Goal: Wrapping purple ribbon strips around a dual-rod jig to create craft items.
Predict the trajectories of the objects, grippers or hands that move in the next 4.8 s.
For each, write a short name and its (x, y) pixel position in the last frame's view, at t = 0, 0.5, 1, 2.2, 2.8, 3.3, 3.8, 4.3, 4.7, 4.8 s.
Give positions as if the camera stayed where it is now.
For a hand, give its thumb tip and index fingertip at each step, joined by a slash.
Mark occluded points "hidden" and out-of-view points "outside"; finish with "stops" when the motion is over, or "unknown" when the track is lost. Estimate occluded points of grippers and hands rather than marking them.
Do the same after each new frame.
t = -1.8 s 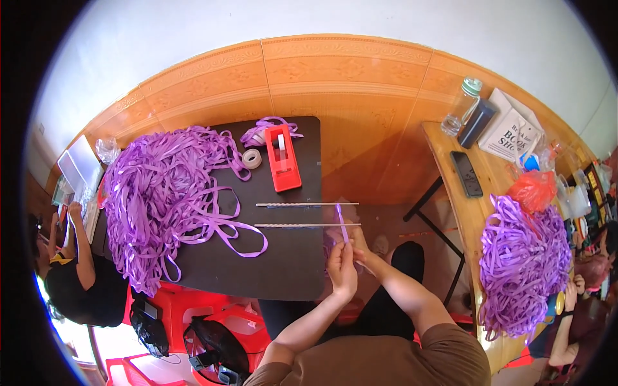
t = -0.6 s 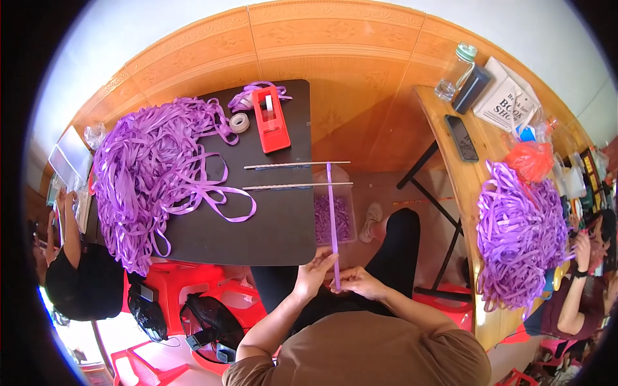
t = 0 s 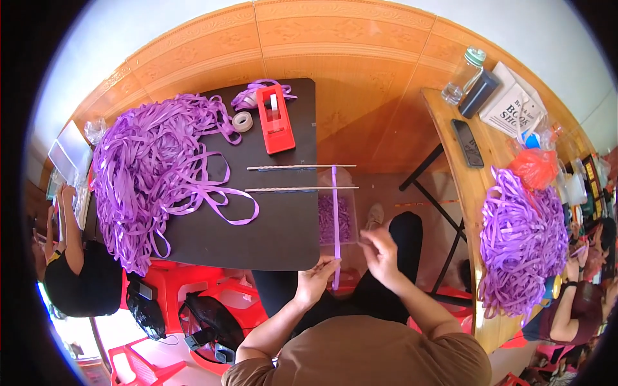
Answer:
purple ribbon strip: (336, 228) (337, 230) (345, 218) (333, 180) (334, 195) (335, 200) (337, 204) (336, 164) (336, 177) (335, 181)
left hand: (337, 264)/(338, 262) (337, 269)/(339, 266) (330, 263)/(338, 262) (336, 193)/(341, 191) (335, 222)/(344, 222) (332, 236)/(341, 240) (340, 253)/(346, 254) (347, 223)/(348, 215) (338, 186)/(327, 171) (337, 179)/(325, 165)
right hand: (360, 247)/(358, 238) (344, 252)/(337, 246) (349, 219)/(345, 209) (335, 202)/(329, 200) (352, 229)/(347, 218) (345, 227)/(340, 220) (341, 228)/(336, 222) (334, 152)/(338, 155) (332, 164)/(333, 163) (333, 169)/(330, 166)

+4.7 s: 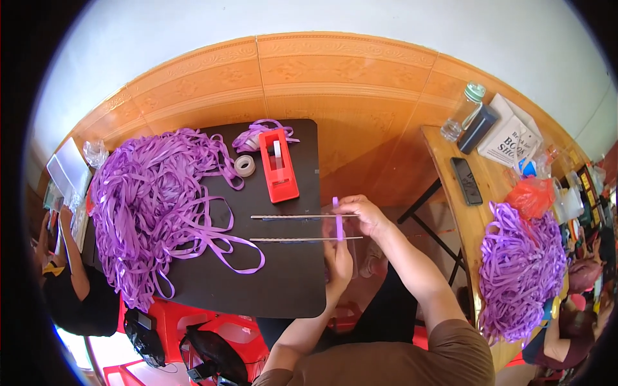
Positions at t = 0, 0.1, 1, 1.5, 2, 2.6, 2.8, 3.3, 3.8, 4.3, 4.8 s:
purple ribbon strip: (339, 222) (338, 226) (334, 223) (336, 225) (339, 227) (339, 227) (339, 231) (340, 234) (342, 237) (339, 227) (339, 228)
left hand: (341, 231)/(330, 216) (340, 225)/(329, 210) (334, 233)/(337, 224) (344, 241)/(346, 232) (316, 234)/(346, 231) (317, 231)/(345, 232) (318, 232)/(343, 232) (316, 233)/(353, 227) (321, 232)/(354, 228) (316, 235)/(348, 231) (316, 236)/(347, 232)
right hand: (335, 209)/(336, 208) (336, 214)/(333, 211) (339, 241)/(333, 236) (338, 241)/(333, 242) (357, 250)/(352, 252) (285, 163)/(287, 170) (278, 165)/(282, 171) (282, 181)/(283, 186) (303, 192)/(305, 193) (345, 223)/(348, 225) (340, 227)/(350, 226)

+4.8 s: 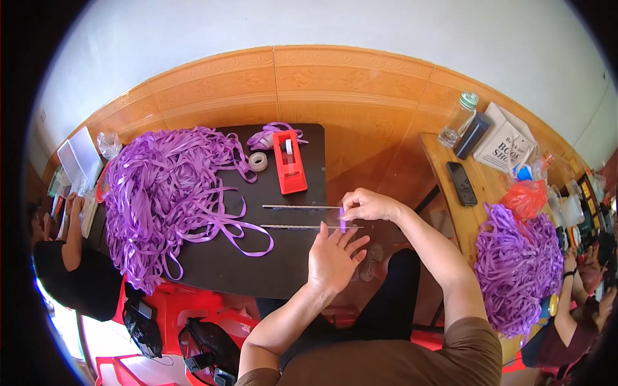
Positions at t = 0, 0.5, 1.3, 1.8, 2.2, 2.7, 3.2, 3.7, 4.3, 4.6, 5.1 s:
right hand: (344, 220)/(354, 220) (344, 217)/(352, 216) (338, 213)/(352, 217) (354, 221)/(351, 223) (343, 224)/(337, 225) (335, 222)/(330, 221) (355, 210)/(341, 203) (360, 207)/(346, 201) (342, 215)/(350, 194) (347, 215)/(353, 199) (350, 219)/(355, 202)

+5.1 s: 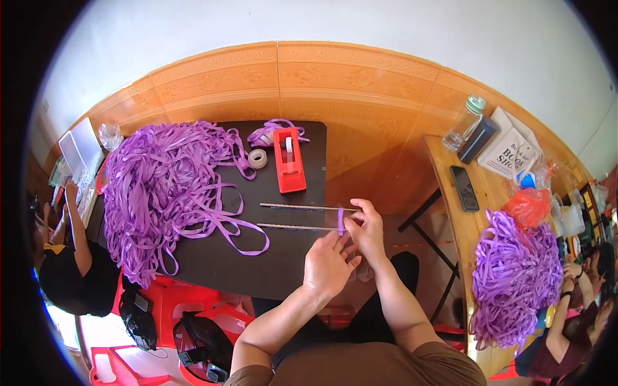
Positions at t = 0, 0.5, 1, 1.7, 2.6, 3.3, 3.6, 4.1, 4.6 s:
purple ribbon strip: (340, 221) (341, 221) (368, 227) hidden hidden hidden hidden hidden hidden
purple ribbon strip: (244, 236) (244, 236) (244, 236) (285, 264) (364, 279) (375, 261) (373, 251) (355, 213) (344, 219)
left hand: (329, 234)/(349, 228) (339, 236)/(348, 229) (379, 267)/(385, 255) (343, 283)/(336, 282) (365, 272)/(371, 280) (364, 276)/(369, 266) (364, 265)/(369, 264) (354, 232)/(358, 230) (346, 226)/(348, 225)
right hand: (349, 220)/(355, 204) (341, 207)/(338, 206) (363, 214)/(362, 215) (344, 286)/(328, 268) (379, 281)/(371, 251) (386, 248)/(384, 241) (383, 234)/(380, 228) (361, 196)/(354, 191) (340, 220)/(338, 214)

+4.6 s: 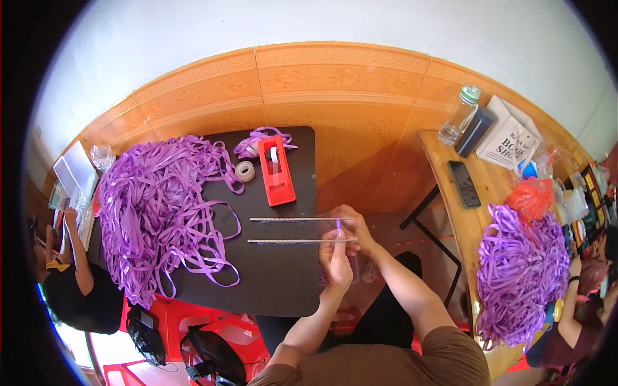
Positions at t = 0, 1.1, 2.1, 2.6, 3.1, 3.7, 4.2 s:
purple ribbon strip: (339, 227) (337, 266) (338, 269) (339, 268) (337, 269) (338, 269) (338, 259)
left hand: (340, 234)/(343, 233) (338, 300)/(343, 297) unknown
right hand: (334, 228)/(332, 222) (338, 316)/(334, 311) (332, 322)/(331, 322) (333, 321)/(331, 321) (330, 322)/(328, 323) (333, 323)/(330, 322) (338, 325)/(334, 323)

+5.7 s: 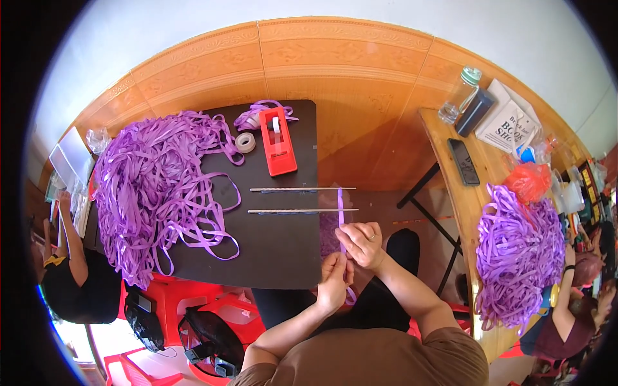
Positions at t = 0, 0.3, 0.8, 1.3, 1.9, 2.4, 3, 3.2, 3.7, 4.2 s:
purple ribbon strip: (342, 236) (343, 229) (341, 222) (330, 183) (340, 192) (335, 203) (338, 209) (338, 220) stops
left hand: (341, 256)/(350, 261) (343, 264)/(353, 265) (319, 291)/(335, 278) (353, 252)/(358, 248) (340, 197)/(334, 183) (339, 208)/(343, 206) (338, 211)/(344, 209) (335, 213)/(339, 208) (344, 245)/(348, 243) (343, 261)/(347, 261)
right hand: (344, 242)/(340, 233) (344, 242)/(340, 233) (348, 197)/(345, 195) (337, 176)/(337, 179) (337, 195)/(335, 195) (342, 252)/(341, 254) (341, 247)/(344, 239) (341, 259)/(345, 254) (343, 265)/(344, 261) (348, 247)/(342, 237)

